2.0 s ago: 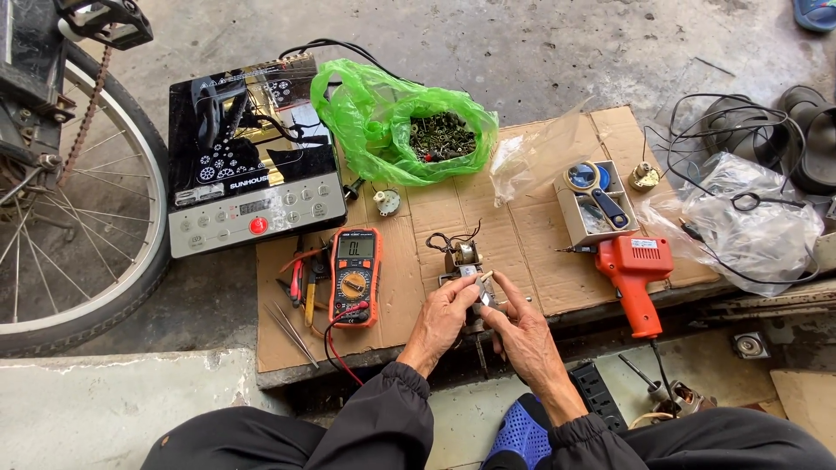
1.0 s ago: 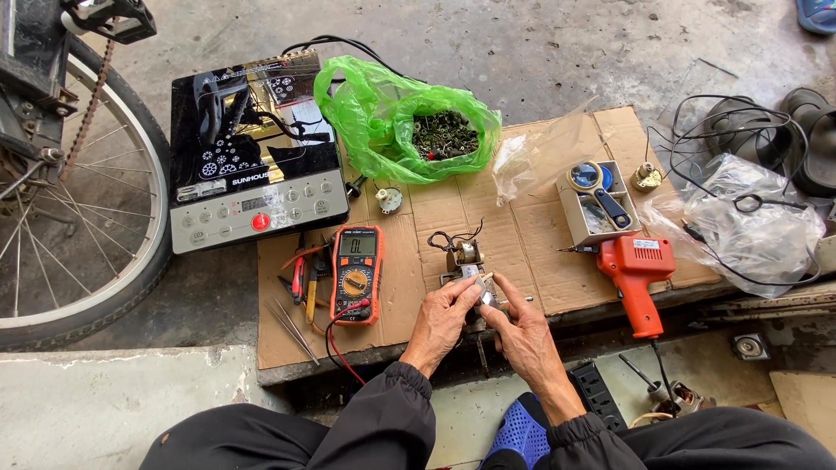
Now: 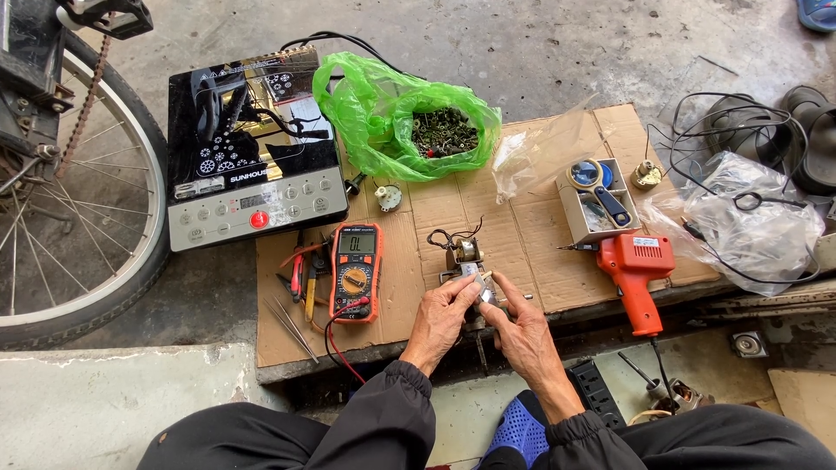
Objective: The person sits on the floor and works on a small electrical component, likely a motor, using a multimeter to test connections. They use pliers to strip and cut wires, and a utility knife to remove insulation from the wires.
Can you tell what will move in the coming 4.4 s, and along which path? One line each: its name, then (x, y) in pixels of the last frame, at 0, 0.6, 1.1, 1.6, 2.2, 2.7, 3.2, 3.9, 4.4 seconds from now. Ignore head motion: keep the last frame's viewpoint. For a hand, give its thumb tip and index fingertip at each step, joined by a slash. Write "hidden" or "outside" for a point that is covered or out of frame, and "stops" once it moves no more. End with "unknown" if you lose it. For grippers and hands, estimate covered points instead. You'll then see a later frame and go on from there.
green utility knife: (489, 304) (486, 303) (484, 301) (484, 301) (482, 299) (483, 299) (486, 309) (491, 323) (482, 296)

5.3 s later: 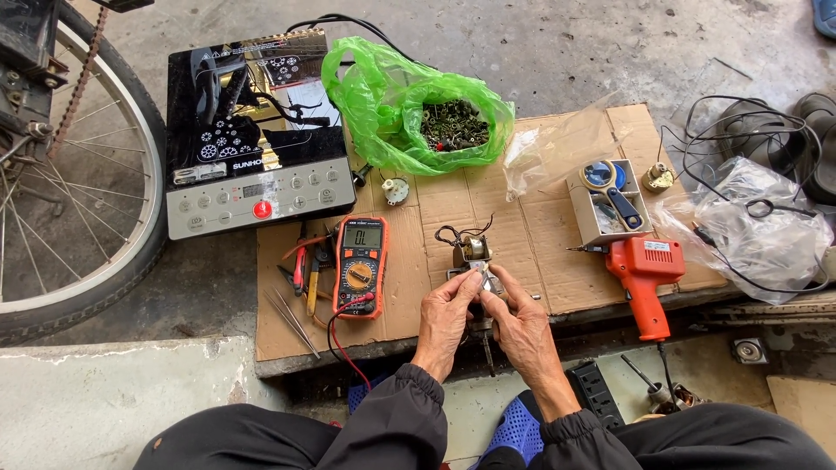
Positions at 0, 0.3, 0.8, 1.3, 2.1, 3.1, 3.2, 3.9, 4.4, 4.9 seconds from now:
green utility knife: hidden hidden hidden (531, 323) (546, 283) (546, 283) (546, 283) (541, 265) (549, 328) (499, 386)
small metal motor with wire leads: (475, 277) (474, 277) (475, 276) (479, 281) (480, 281) (482, 282) (481, 281) (481, 285) stops
left hand: (479, 276)/(481, 268) (479, 275)/(479, 269) (485, 269)/(482, 267) (480, 268)/(482, 272) (469, 274)/(477, 278) (486, 292)/(488, 272) (483, 297)/(487, 274) (469, 286)/(471, 280) (466, 293)/(467, 291) (452, 303)/(454, 298)
right hand: (486, 295)/(488, 269) (486, 293)/(487, 269) (490, 289)/(488, 269) (523, 273)/(527, 256) (481, 277)/(477, 274) (484, 290)/(486, 290) (491, 287)/(492, 284) (538, 282)/(549, 268) (560, 309)/(532, 301) (481, 336)/(481, 295)

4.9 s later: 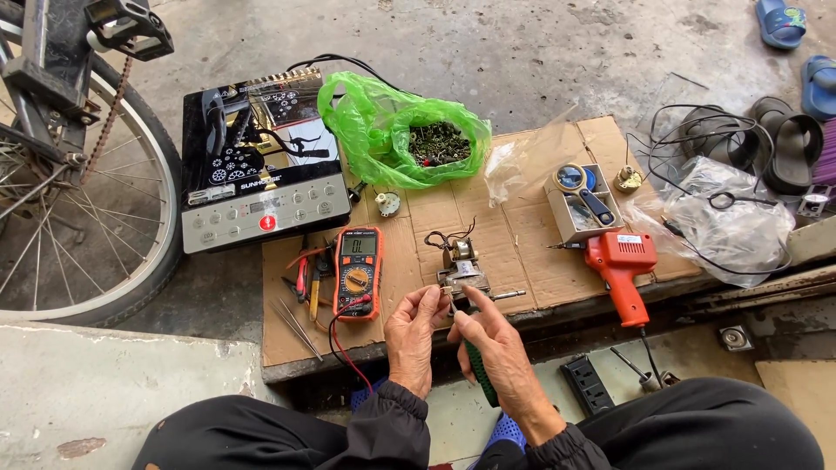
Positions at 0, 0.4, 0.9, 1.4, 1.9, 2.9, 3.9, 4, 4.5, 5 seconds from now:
green utility knife: (475, 355) (475, 348) (482, 344) (483, 340) (491, 337) (507, 348) (501, 351) (505, 345) (496, 345) (494, 339)
left hand: (436, 292)/(438, 290) (446, 292)/(449, 288) (450, 286)/(453, 286) (457, 273)/(460, 276) (462, 278)/(462, 283) (471, 297)/(471, 297) (478, 292)/(476, 293) (476, 287)/(476, 290) (474, 273)/(473, 281) (472, 266)/(472, 272)
right hand: (459, 315)/(461, 284) (466, 308)/(459, 284) (477, 302)/(460, 291) (471, 306)/(472, 279) (476, 303)/(472, 282) (490, 307)/(478, 287) (491, 304)/(488, 287) (495, 300)/(485, 288) (489, 304)/(488, 281) (482, 300)/(484, 278)

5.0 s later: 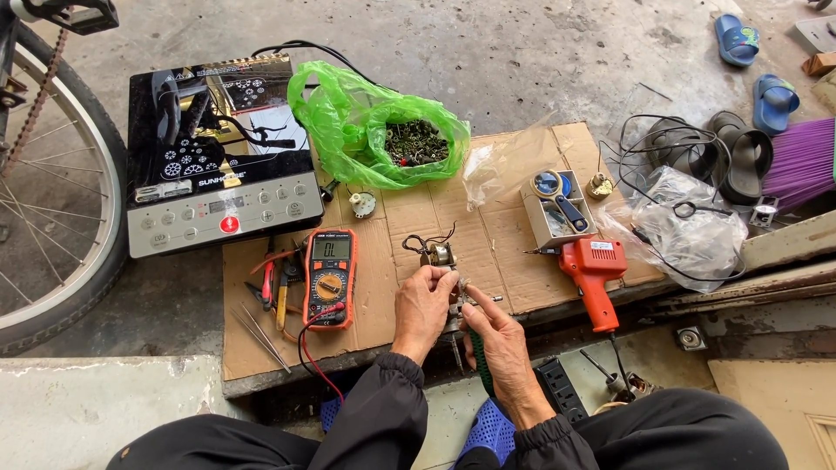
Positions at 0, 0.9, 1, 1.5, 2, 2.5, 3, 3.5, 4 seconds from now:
green utility knife: (478, 350) (498, 346) (502, 348) (506, 336) (523, 317) (521, 264) stops
small metal motor with wire leads: (444, 283) (449, 280) (452, 276) (453, 276) (449, 276) (447, 270) (438, 266) stops
left hand: (454, 272)/(453, 278) (462, 282)/(457, 286) (462, 284)/(456, 287) (459, 277)/(454, 283) (455, 271)/(453, 278) (463, 282)/(458, 286) (462, 283)/(460, 287) (422, 280)/(422, 274) (451, 291)/(443, 274)
right hand: (465, 309)/(466, 285) (474, 303)/(468, 281) (476, 300)/(467, 280) (480, 298)/(471, 281) (507, 278)/(506, 264) (516, 261)/(517, 256) (496, 244)/(489, 239) (473, 222)/(473, 223) (490, 172)/(491, 176)

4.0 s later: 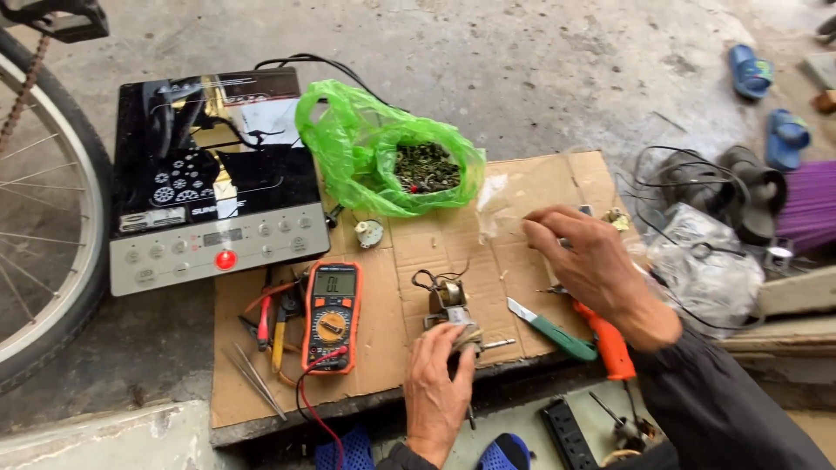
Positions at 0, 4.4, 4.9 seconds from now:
small metal motor with wire leads: (455, 321) (477, 346) (477, 346)
spare motor with cream cord: (640, 440) (640, 440) (653, 451)
right hand: (525, 231)/(523, 231) outside outside/(698, 453)

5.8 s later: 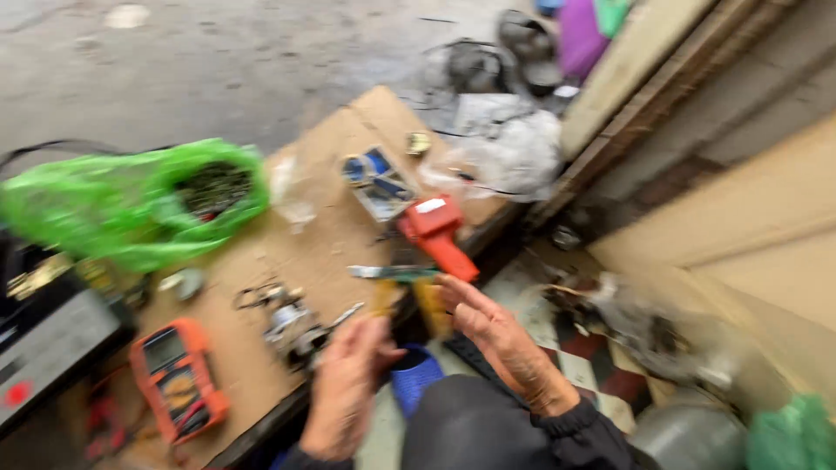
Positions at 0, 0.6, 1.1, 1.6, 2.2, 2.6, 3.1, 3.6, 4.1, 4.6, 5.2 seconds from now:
yellow-handled wire stripper: (406, 298) (404, 325) (314, 292) (299, 298) (308, 328) (306, 343) (300, 347) (299, 346) (312, 343) (311, 341) (354, 290)
left hand: (377, 326)/(385, 322) (293, 339)/(280, 327) (294, 329)/(294, 327) (279, 338)/(285, 335) (262, 339)/(266, 337) (261, 339)/(267, 335) (265, 336)/(270, 333) (265, 336)/(270, 335) (259, 337)/(266, 335) (261, 336)/(268, 334) (265, 335)/(272, 330)
right hand: (457, 308)/(435, 288) (389, 340)/(381, 340) (293, 333)/(294, 312) (281, 337)/(281, 316) (301, 352)/(309, 360) (303, 366)/(307, 368) (301, 370)/(304, 368) (300, 371)/(312, 368) (315, 360)/(324, 341) (310, 357)/(328, 345) (344, 311)/(347, 323)

